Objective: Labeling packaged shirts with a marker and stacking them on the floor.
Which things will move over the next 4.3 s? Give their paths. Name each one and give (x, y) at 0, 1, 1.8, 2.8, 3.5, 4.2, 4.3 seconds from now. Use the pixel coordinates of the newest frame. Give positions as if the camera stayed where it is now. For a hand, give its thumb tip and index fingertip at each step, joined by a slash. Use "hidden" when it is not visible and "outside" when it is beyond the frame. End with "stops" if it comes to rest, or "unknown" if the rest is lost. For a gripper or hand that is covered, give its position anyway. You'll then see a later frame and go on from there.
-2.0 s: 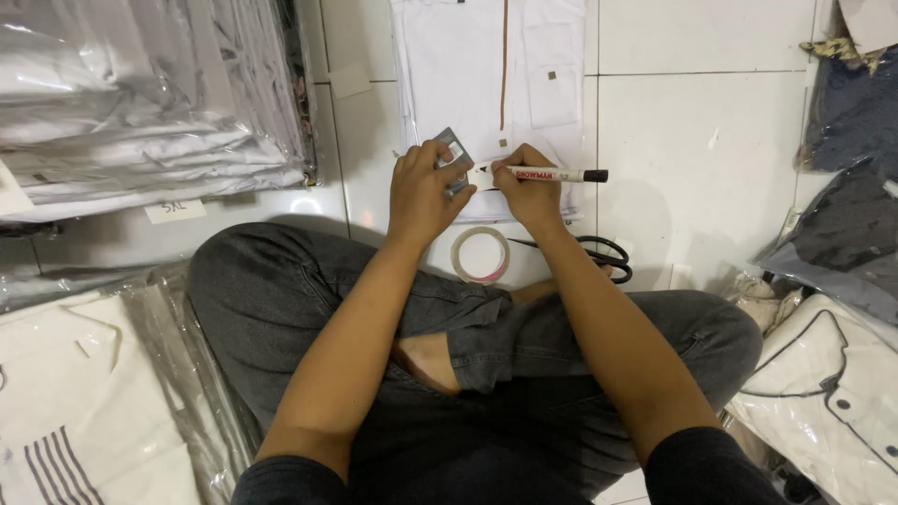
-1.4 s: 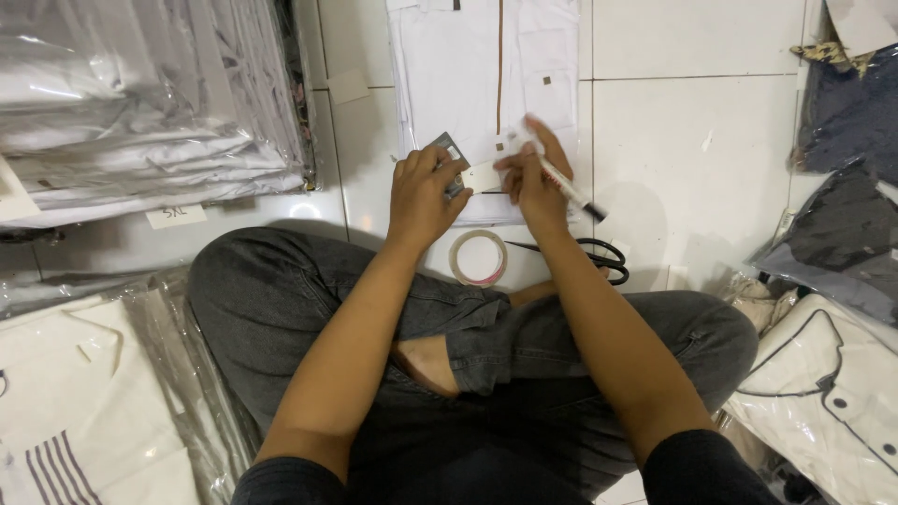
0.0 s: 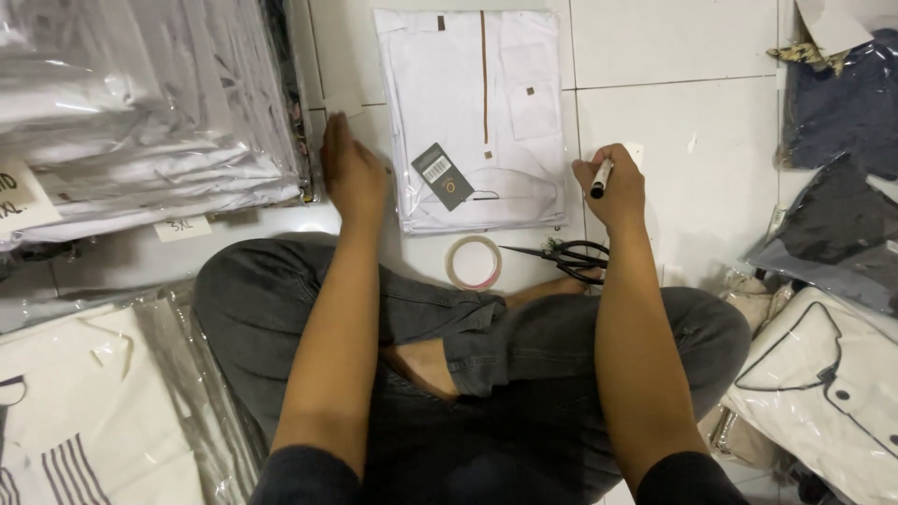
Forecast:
white marker with black cap: (602, 177) (580, 180) (531, 198) (510, 212) (481, 214) (526, 194) (511, 198)
white paper size tag: (344, 100) hidden hidden (423, 195) (459, 190) (457, 195) (451, 199)
left hand: (356, 147)/(345, 117) (368, 169)/(355, 162) (373, 185)/(361, 173) (424, 204)/(415, 184) (442, 199)/(449, 192) (445, 205)/(454, 180) (446, 206)/(454, 180)
right hand: (581, 164)/(597, 166) (562, 157)/(578, 157) (510, 174)/(525, 168) (471, 190)/(489, 176) (466, 191)/(477, 183) (486, 181)/(470, 179) (471, 193)/(461, 192)

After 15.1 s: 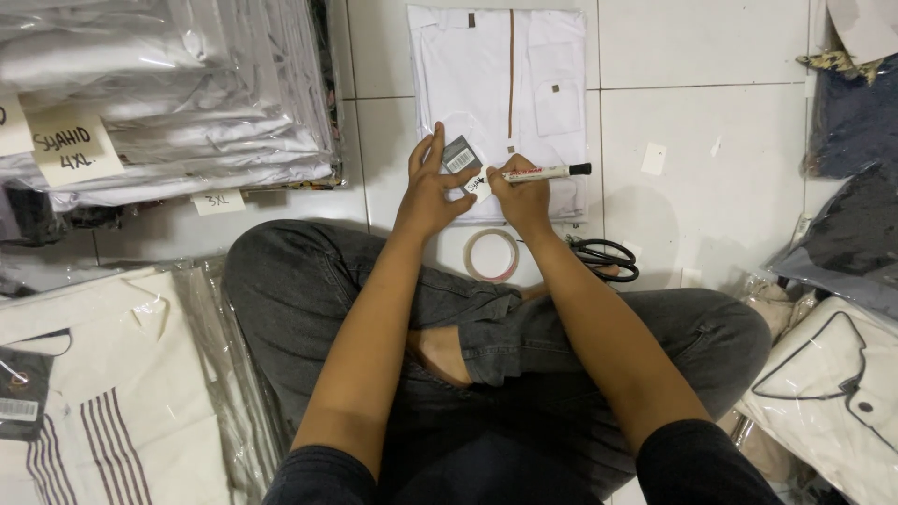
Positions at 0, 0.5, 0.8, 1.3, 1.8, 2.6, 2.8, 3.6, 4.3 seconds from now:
white marker with black cap: (536, 174) (542, 173) (538, 173) (549, 175) (541, 173) (540, 171) (539, 171) (564, 169) (554, 173)
right hand: (494, 173)/(501, 185) (497, 169)/(503, 182) (494, 169)/(501, 184) (503, 168)/(509, 180) (497, 167)/(504, 181) (496, 167)/(503, 181) (495, 166)/(502, 181) (518, 161)/(525, 175) (506, 175)/(512, 185)

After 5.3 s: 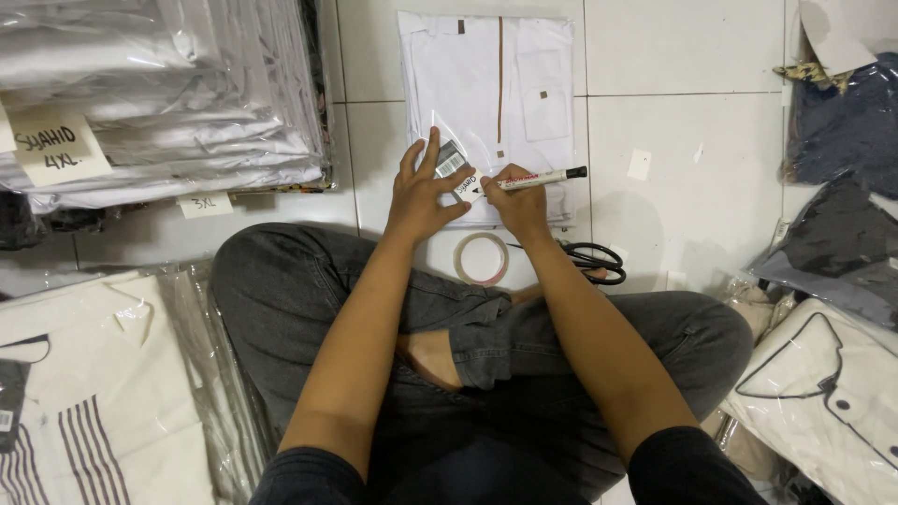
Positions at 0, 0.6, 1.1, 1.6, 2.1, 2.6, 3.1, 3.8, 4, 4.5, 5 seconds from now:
white marker with black cap: (533, 181) (529, 181) (529, 182) (525, 180) (537, 178) (533, 177) (538, 175) (576, 162) (521, 225) (552, 197) (581, 196)
white paper size tag: (470, 188) (469, 188) (470, 188) (467, 188) (472, 187) (473, 186) (475, 184) (483, 184) (484, 174) stops
left hand: (466, 206)/(474, 171) (468, 206)/(474, 170) (468, 207)/(475, 171) (467, 206)/(474, 170) (468, 206)/(474, 170) (469, 204)/(474, 168) (469, 205)/(475, 169) (463, 180)/(461, 155) (475, 194)/(478, 167) (430, 168)/(441, 196) (477, 205)/(472, 189)
right hand: (482, 183)/(494, 194) (481, 184)/(490, 195) (482, 185)/(492, 195) (478, 184)/(488, 195) (490, 180)/(499, 194) (486, 179)/(497, 191) (493, 178)/(504, 192) (539, 195)/(533, 195) (532, 240)/(539, 241) (526, 193)/(540, 215) (529, 192)/(528, 192)

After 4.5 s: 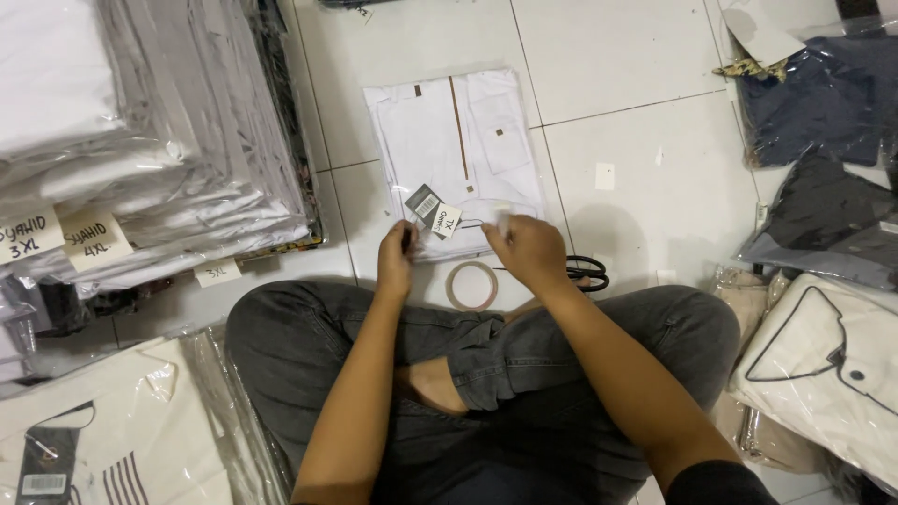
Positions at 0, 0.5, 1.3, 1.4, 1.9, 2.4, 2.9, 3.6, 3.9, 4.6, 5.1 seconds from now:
white marker with black cap: (502, 229) (523, 224) (512, 225) (509, 228) (586, 206) (572, 223) stops
roll of masking tape: (471, 286) (471, 286) (471, 286) (471, 286) (471, 286) (471, 286) (479, 269) (483, 279) (485, 286) (485, 274) (472, 285)
left hand: (401, 219)/(415, 242) (447, 244)/(443, 231) (471, 254)/(469, 242) (470, 255)/(467, 243) (447, 269)/(439, 271) (444, 279)/(442, 272) (455, 278)/(454, 246) (461, 280)/(464, 271) (458, 273)/(465, 279) (435, 245)/(452, 263) (449, 269)/(456, 266)
right hand: (488, 228)/(506, 244) (488, 226)/(488, 227) (481, 232)/(491, 243) (476, 235)/(483, 242) (568, 207)/(590, 221) (477, 281)/(500, 272) (491, 265)/(491, 262) (491, 272)/(487, 263) (486, 269)/(483, 261) (497, 272)/(487, 250) (462, 302)/(466, 268)

